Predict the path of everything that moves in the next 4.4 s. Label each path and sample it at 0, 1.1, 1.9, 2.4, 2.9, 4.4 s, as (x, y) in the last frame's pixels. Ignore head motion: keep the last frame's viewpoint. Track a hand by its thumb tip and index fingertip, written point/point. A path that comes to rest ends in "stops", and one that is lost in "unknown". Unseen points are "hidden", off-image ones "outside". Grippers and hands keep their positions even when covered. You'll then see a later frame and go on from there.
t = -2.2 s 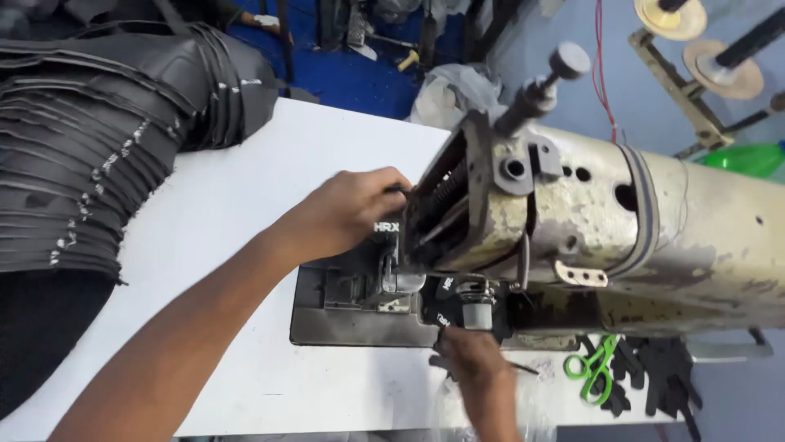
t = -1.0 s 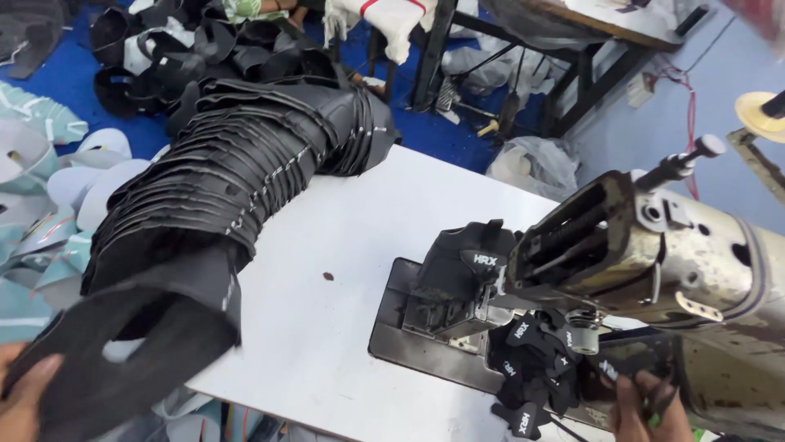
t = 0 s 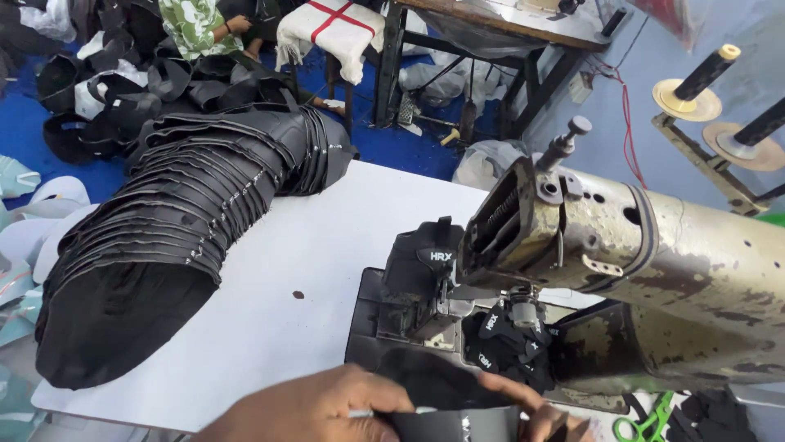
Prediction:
black shoe upper: (435, 399) (444, 374) (435, 374) (431, 369) (431, 366) (427, 363)
black HRX patch with strap: hidden (441, 394) (431, 379) (429, 372) (431, 369) (424, 364)
green-handled thread snips: hidden (501, 406) (524, 365) (491, 348) (494, 346) (481, 344)
left hand: (394, 435)/(409, 428) (435, 367)/(434, 338) (435, 357)/(426, 344) (433, 354)/(424, 339) (436, 351)/(425, 337) (425, 344)/(418, 332)

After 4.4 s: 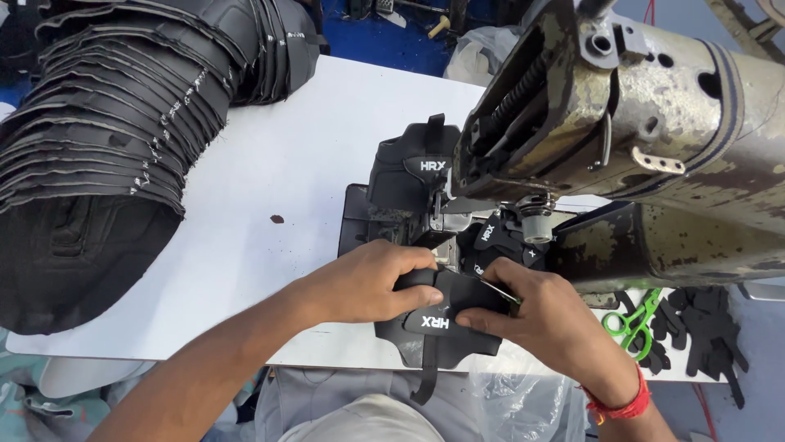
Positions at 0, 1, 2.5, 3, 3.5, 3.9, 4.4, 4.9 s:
black shoe upper: (439, 317) (427, 242) (430, 222) (433, 227) (437, 229) (435, 222) (413, 204) (420, 207)
black HRX patch with strap: (435, 319) (425, 247) (423, 214) (421, 213) (420, 201) (423, 189) (411, 193) (416, 196)
green-handled thread snips: (500, 293) (492, 230) hidden hidden (491, 238) (494, 235) hidden hidden
left hand: (437, 299)/(427, 284) (425, 230)/(420, 228) (413, 212)/(423, 186) (435, 236)/(417, 192) (421, 218)/(423, 175) (423, 209)/(429, 172) (416, 212)/(394, 179) (420, 217)/(400, 184)
right hand: (460, 318)/(486, 279) (453, 258)/(461, 217) (452, 237)/(470, 203) (466, 247)/(456, 222) (464, 240)/(478, 229) (490, 245)/(466, 220) (466, 246)/(472, 227) (473, 247)/(468, 224)

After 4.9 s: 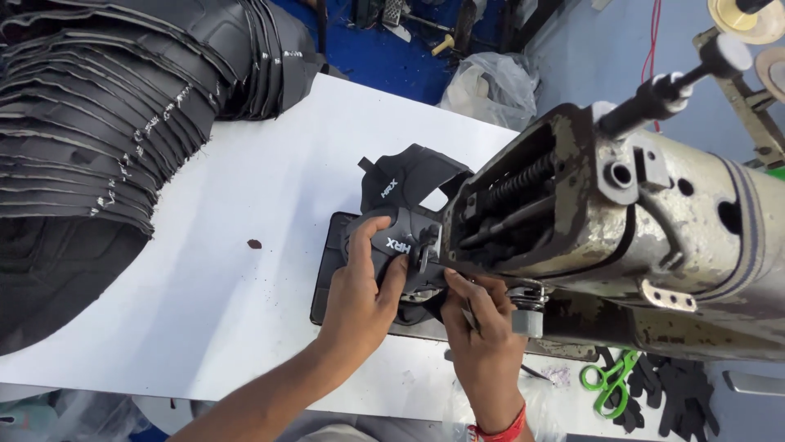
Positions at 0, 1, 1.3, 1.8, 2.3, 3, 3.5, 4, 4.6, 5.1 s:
black shoe upper: (408, 182) (408, 182) (408, 182) (408, 182) (338, 223) (294, 217) (381, 45) (343, 70) stops
black shoe upper: (402, 264) (405, 261) (405, 256) (401, 272) (379, 302) (379, 302) (379, 302) (407, 297) (405, 301) (412, 298)
black HRX patch with strap: (400, 247) (409, 237) (411, 233) (403, 257) (401, 290) (401, 290) (401, 290) (413, 291) (407, 288) (418, 292)
green-handled thread snips: hidden (457, 325) (448, 333) (471, 356) (496, 380) (505, 366) (511, 356) (511, 309) (467, 312) (488, 308)
left hand: (402, 261)/(386, 223) (419, 214)/(411, 215) (428, 213)/(426, 209) (396, 237)/(381, 239) (346, 254)/(320, 231) (331, 258)/(309, 251) (363, 254)/(369, 186) (401, 311)/(415, 264) (417, 290)/(417, 272) (412, 307)/(417, 273)
right hand: (453, 297)/(451, 274) (447, 301)/(451, 273) (439, 307)/(447, 280) (510, 332)/(509, 311) (475, 365)/(498, 345) (354, 259)/(394, 267) (477, 329)/(488, 313) (491, 304)/(480, 288) (428, 324)/(449, 314) (452, 299)/(464, 300)

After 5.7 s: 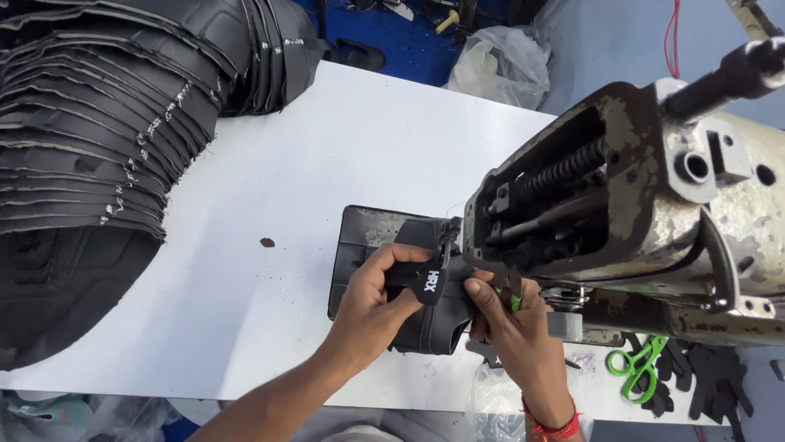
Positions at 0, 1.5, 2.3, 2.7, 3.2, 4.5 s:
black shoe upper: (429, 292) (432, 290) (416, 290) (410, 286) (412, 278) (415, 257)
black HRX patch with strap: (430, 281) (431, 282) (426, 284) (420, 282) (421, 279) (422, 257)
green-handled thread snips: (513, 295) (524, 301) (502, 294) (493, 295) (493, 297) (455, 362)
left hand: (428, 289)/(430, 262) (435, 287)/(429, 262) (410, 297)/(397, 244) (414, 280)/(420, 278) (416, 279)/(420, 270) (418, 278)/(420, 239)
right hand: (473, 283)/(470, 286) (492, 287)/(488, 285) (454, 284)/(462, 274) (446, 283)/(461, 265) (445, 281)/(461, 263) (427, 332)/(441, 304)

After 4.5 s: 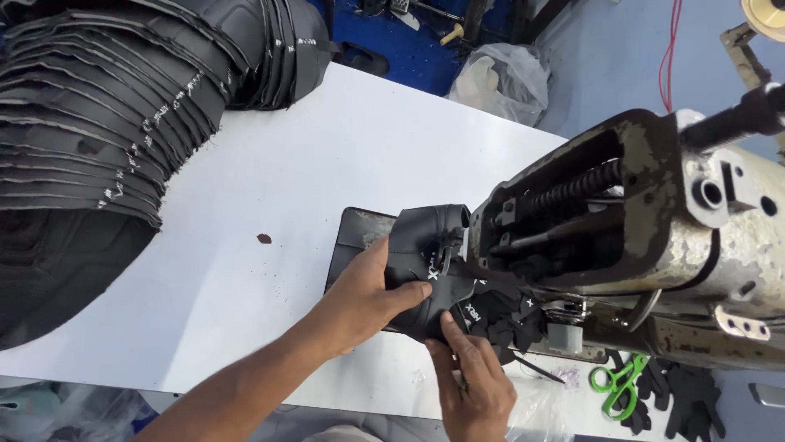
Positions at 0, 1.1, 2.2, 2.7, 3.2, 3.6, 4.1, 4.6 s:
black shoe upper: (427, 268) (435, 243) (420, 280) (422, 279) (433, 277) (437, 262) (431, 237) (440, 228)
black HRX patch with strap: (433, 268) (444, 234) (433, 249) (428, 253) (427, 258) (434, 245) (460, 213) (464, 213)
green-handled thread snips: (459, 374) (467, 332) (473, 347) (479, 330) (485, 313) (492, 304) (480, 314) (499, 326)
left hand: (429, 289)/(430, 249) (440, 257)/(433, 207) (431, 272)/(436, 236) (432, 278)/(443, 234) (432, 282)/(434, 238) (442, 253)/(447, 206) (462, 225)/(481, 196) (486, 202)/(483, 186)
right hand: (431, 343)/(447, 315) (449, 302)/(462, 273) (462, 328)/(466, 282) (475, 317)/(467, 280) (484, 295)/(474, 271) (491, 286)/(486, 266) (494, 311)/(486, 273) (500, 293)/(509, 275)

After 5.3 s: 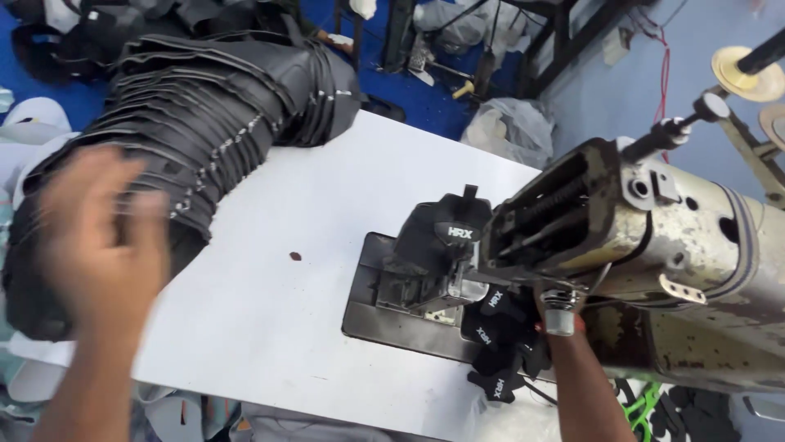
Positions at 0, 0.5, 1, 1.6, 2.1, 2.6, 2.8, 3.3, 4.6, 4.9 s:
black shoe upper: (55, 289) (94, 277) (196, 297) (311, 319) outside (448, 429) (442, 433) (464, 422) (444, 416) (445, 412)
black HRX patch with strap: hidden hidden hidden (538, 381) (527, 397) (509, 423) (518, 398) (456, 430) (448, 421) (446, 418)
green-handled thread snips: hidden hidden hidden (580, 415) outside (564, 429) (572, 430) outside (519, 396) (516, 393)
left hand: (160, 203)/(136, 178) (71, 325)/(3, 321) unknown
right hand: (545, 265)/(564, 249) (535, 306)/(546, 305) (543, 318)/(567, 312) (549, 403)/(556, 392) outside (524, 419)/(519, 420) (535, 414)/(534, 402) (477, 439)/(501, 417) (466, 419)/(485, 366) (467, 421)/(488, 371)

